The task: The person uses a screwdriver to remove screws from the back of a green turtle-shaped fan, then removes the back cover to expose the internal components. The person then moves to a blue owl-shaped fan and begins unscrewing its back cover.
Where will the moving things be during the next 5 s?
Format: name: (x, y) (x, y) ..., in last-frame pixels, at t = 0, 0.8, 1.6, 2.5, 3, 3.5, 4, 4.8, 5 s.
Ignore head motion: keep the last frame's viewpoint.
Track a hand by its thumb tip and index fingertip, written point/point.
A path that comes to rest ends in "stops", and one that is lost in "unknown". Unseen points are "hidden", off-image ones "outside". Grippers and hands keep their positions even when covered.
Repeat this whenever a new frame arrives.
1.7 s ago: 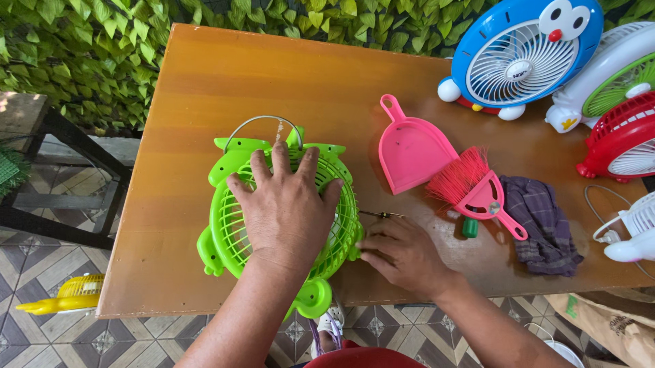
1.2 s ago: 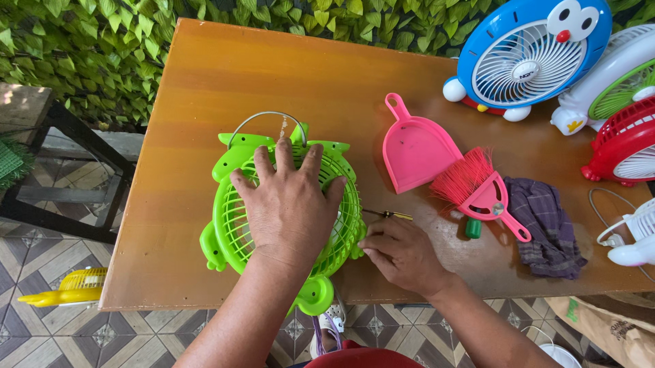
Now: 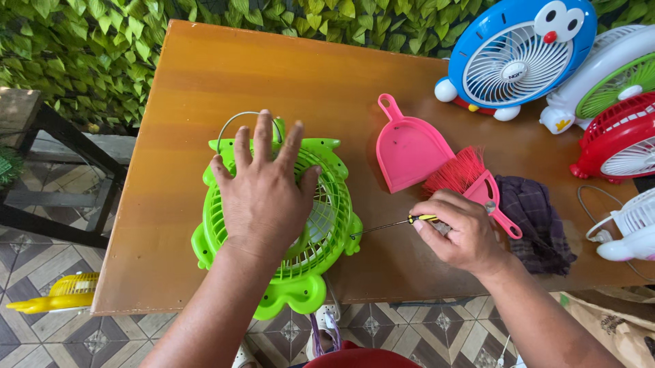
green frog-shaped fan: (278, 217) (284, 212) (282, 213) (275, 219) (273, 218) (279, 223) (275, 223) (253, 216) (252, 216)
yellow and black screwdriver: (411, 220) (406, 226) (372, 242) (379, 242) (374, 248) (386, 250) (387, 238) (392, 227) (403, 230)
left hand: (318, 170)/(294, 120) (338, 181)/(317, 145) (340, 180)/(320, 146) (336, 188)/(317, 153) (333, 195)/(329, 183) (303, 212)/(282, 143) (276, 216)/(274, 154) (267, 223)/(262, 153) (268, 223)/(263, 152)
right hand: (421, 220)/(421, 212) (412, 227)/(411, 224) (385, 250)/(387, 238) (379, 253)/(392, 230) (378, 260)/(392, 241) (383, 261)/(397, 241) (390, 250)/(404, 233) (395, 238)/(408, 220) (405, 242)/(422, 224)

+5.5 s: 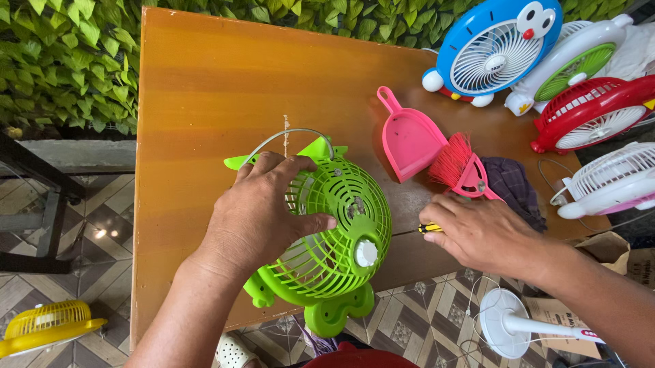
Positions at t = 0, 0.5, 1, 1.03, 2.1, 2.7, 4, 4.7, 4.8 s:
green frog-shaped fan: (312, 227) (316, 234) (317, 239) (317, 239) (319, 240) (319, 243) (336, 231) (312, 243) (312, 241)
yellow and black screwdriver: (424, 229) (432, 218) (429, 223) (430, 223) (405, 237) (411, 225) (409, 194) stops
left hand: (329, 231)/(311, 161) (334, 232)/(312, 164) (333, 233)/(308, 166) (333, 233)/(308, 166) (334, 233)/(307, 166) (332, 234)/(306, 168) (378, 215)/(367, 173) (381, 235)/(366, 190) (383, 238)/(366, 189)
right hand: (423, 239)/(432, 219) (422, 224)/(441, 213) (418, 226)/(441, 219) (418, 226)/(441, 220) (414, 232)/(402, 219) (431, 212)/(418, 198) (418, 150)/(416, 147) (380, 271)/(374, 268) (378, 270)/(373, 267)

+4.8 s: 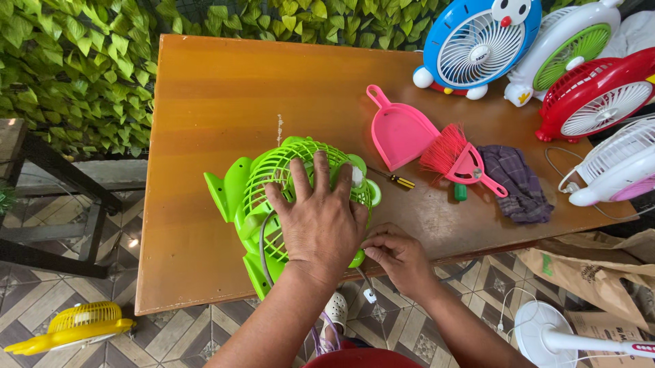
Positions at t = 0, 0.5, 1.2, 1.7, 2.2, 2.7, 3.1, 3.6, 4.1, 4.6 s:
yellow and black screwdriver: (396, 180) (396, 180) (399, 181) (446, 198) (415, 217) (380, 241) (397, 230) (395, 233) (388, 228) (399, 226)
right hand: (369, 251)/(364, 249) (368, 251)/(364, 247) (407, 193)/(404, 174) (461, 188)/(452, 188) (425, 212)/(420, 209) (391, 247)/(395, 236) (400, 234)/(394, 214) (396, 241)/(397, 214) (382, 235)/(391, 207) (391, 237)/(400, 209)

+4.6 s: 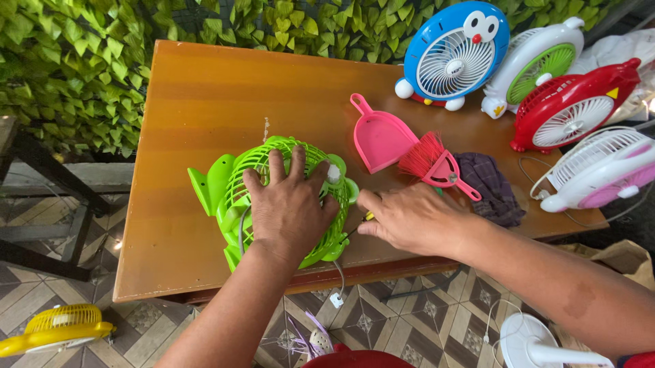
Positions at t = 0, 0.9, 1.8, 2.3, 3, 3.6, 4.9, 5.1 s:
green frog-shaped fan: (280, 204) (282, 208) (266, 202) (297, 216) (309, 212) (276, 206) (229, 180) (235, 182)
yellow and black screwdriver: (367, 218) (367, 224) (340, 231) (386, 208) (436, 183) (406, 195) stops
left hand: (331, 201)/(321, 163) (337, 204)/(323, 158) (321, 205)/(313, 154) (338, 210)/(328, 162) (336, 203)/(323, 157) (359, 272)/(356, 220) (193, 231)/(174, 211) (218, 218)/(172, 183)
right hand: (364, 232)/(373, 205) (366, 237)/(371, 216) (354, 231)/(374, 222) (373, 243)/(383, 226) (420, 181)/(423, 177) (348, 180)/(339, 186) (324, 189)/(318, 195) (307, 227)/(308, 220)

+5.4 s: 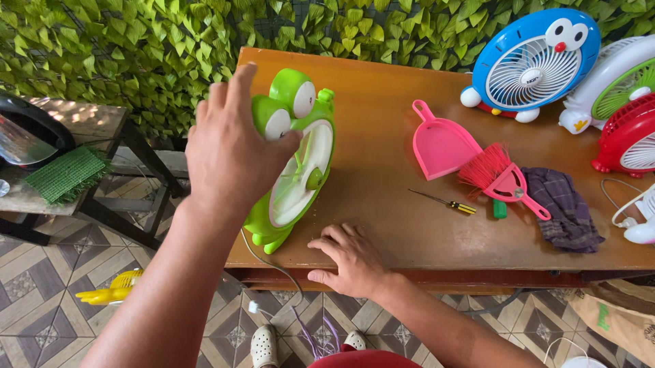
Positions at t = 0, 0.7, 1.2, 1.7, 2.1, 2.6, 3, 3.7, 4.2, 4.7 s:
green frog-shaped fan: (287, 169) (286, 137) (62, 246) outside (98, 345) (84, 323) (41, 330) (51, 292) (102, 260) (113, 259)
left hand: (297, 136)/(247, 63) (232, 122)/(187, 110) outside outside outside outside outside outside outside outside
right hand: (310, 277)/(313, 246) (301, 240)/(289, 210) (266, 338)/(242, 310) (166, 342)/(149, 337) (95, 366)/outside (134, 349)/(126, 348) (84, 359)/outside outside (23, 297)/(7, 303) outside

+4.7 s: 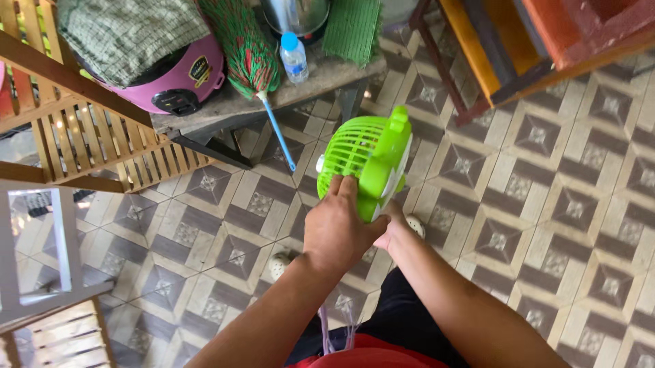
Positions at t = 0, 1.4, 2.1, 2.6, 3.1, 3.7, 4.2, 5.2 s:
green frog-shaped fan: (366, 164) (350, 177) (345, 162) (311, 166) (311, 166) hidden hidden hidden
left hand: (386, 221)/(351, 184) (307, 169)/(312, 156) (317, 168)/(316, 136) (344, 189)/(351, 159) (491, 172)/(509, 135) outside outside outside
right hand: (373, 190)/(355, 188) (310, 198)/(304, 194) (322, 190)/(323, 189) (357, 191)/(356, 184) (495, 174)/(489, 162) outside outside outside

